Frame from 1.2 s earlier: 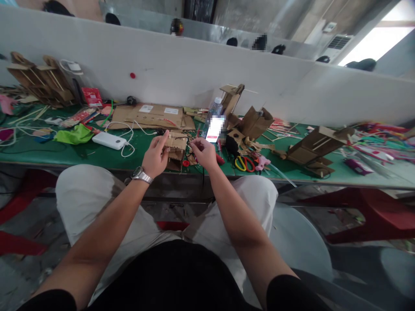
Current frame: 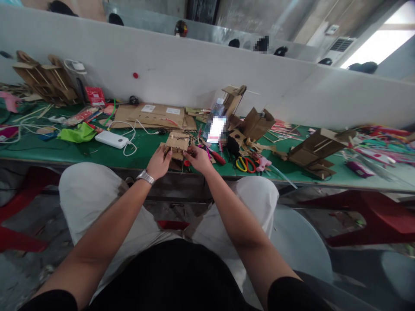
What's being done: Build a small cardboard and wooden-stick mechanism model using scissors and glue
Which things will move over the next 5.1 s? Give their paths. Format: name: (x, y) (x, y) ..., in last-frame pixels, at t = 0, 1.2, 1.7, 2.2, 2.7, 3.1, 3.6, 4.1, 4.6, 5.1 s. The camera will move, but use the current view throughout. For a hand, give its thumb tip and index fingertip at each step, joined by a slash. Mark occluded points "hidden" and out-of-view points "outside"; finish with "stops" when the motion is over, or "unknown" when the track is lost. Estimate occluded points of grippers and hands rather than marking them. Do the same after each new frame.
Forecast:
left hand: (171, 150)/(172, 148) (185, 160)/(168, 135) (179, 152)/(168, 138) (177, 150)/(174, 141) (178, 149)/(174, 142) (183, 155)/(169, 136) (174, 151)/(164, 137) (164, 147)/(164, 137) (170, 162)/(170, 147) (167, 161)/(166, 149)
right hand: (183, 153)/(184, 152) (181, 154)/(180, 154) (186, 142)/(183, 140) (179, 142)/(175, 141) (179, 140)/(175, 141) (179, 139)/(176, 139) (180, 149)/(185, 140) (174, 162)/(182, 145) (174, 164)/(181, 150) (172, 166)/(180, 152)

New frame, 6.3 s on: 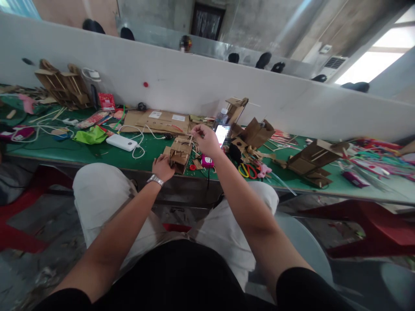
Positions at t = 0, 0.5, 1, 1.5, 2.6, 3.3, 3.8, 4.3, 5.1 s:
thin wooden sticks: (191, 139) (205, 124) hidden hidden (193, 159) (193, 178) (186, 182) (199, 172) (199, 172)
left hand: (175, 165)/(172, 157) (175, 165)/(172, 156) (174, 165)/(173, 155) (175, 165)/(172, 156) (174, 167)/(169, 155) (193, 183)/(195, 193) (187, 177)/(189, 191) (194, 186)/(193, 193) (194, 187)/(192, 194)
right hand: (192, 132)/(193, 134) (211, 96)/(205, 99) (177, 143)/(176, 142) (177, 133)/(178, 135) (201, 137)/(205, 142) (194, 158)/(196, 165) (186, 163)/(186, 168) (204, 152)/(202, 158) (206, 153)/(201, 158)

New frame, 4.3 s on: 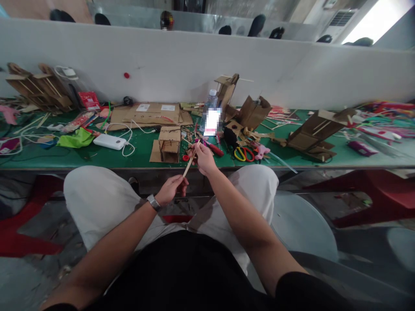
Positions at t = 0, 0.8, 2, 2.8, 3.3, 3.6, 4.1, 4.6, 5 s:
right hand: (193, 140)/(193, 147) (194, 141)/(191, 147) (189, 144)/(189, 151) (184, 152)/(185, 152) (183, 153)/(185, 154) (179, 157)/(182, 158) stops

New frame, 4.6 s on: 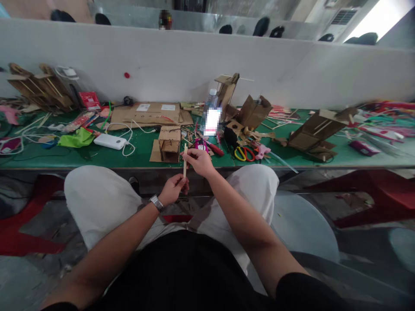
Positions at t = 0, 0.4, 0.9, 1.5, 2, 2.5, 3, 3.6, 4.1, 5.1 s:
thin wooden sticks: (185, 162) (185, 163) (181, 168) (176, 169) (178, 170) (178, 169) (185, 162) (186, 158) (234, 119) (226, 142)
left hand: (188, 178)/(188, 183) (188, 179)/(187, 183) (183, 174)/(185, 179) (179, 170)/(180, 177) (181, 171)/(181, 178) (181, 171)/(182, 178) (183, 172)/(184, 178) (182, 172)/(185, 177) (186, 177)/(189, 185) (194, 193)/(191, 196)
right hand: (180, 155)/(181, 157) (179, 156)/(182, 159) (176, 161)/(176, 162) (172, 166)/(173, 169) (175, 163)/(177, 168) (176, 162)/(177, 165) (187, 150)/(186, 153) (183, 154)/(183, 157) (230, 117)/(228, 121) (222, 140)/(225, 137)

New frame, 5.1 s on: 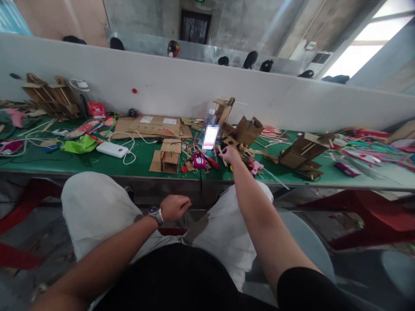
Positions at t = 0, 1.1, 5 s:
left hand: (191, 204)/(187, 208) (183, 186)/(178, 189) (175, 199)/(171, 191)
right hand: (219, 154)/(222, 151) (214, 149)/(214, 149) (179, 120)/(180, 116)

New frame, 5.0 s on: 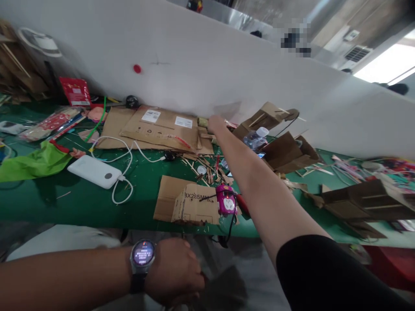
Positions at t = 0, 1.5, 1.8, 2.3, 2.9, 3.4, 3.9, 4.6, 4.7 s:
red chopstick wrapper: hidden (208, 242) (202, 253) (208, 247) (155, 148) hidden hidden hidden hidden
wooden chopstick: hidden (218, 233) (217, 240) (244, 220) (259, 205) (318, 199) (238, 166) (200, 163) (207, 164)
wooden chopstick: hidden (220, 235) (218, 242) (245, 222) (260, 208) (320, 203) (264, 175) (306, 208) (301, 205)
left hand: (193, 301)/(186, 285) (200, 250)/(181, 273) (203, 257)/(186, 281) (205, 253)/(190, 268) (162, 166)/(159, 159) (225, 194)/(228, 184) (218, 180)/(213, 178) (207, 188)/(204, 186) (209, 188)/(207, 190)
right hand: (196, 124)/(198, 119) (231, 223)/(221, 231) (217, 244)/(203, 250) (277, 192)/(257, 202) (293, 182)/(279, 187) (389, 188)/(306, 173) (288, 144)/(246, 157) (388, 198)/(329, 201) (385, 198)/(324, 200)

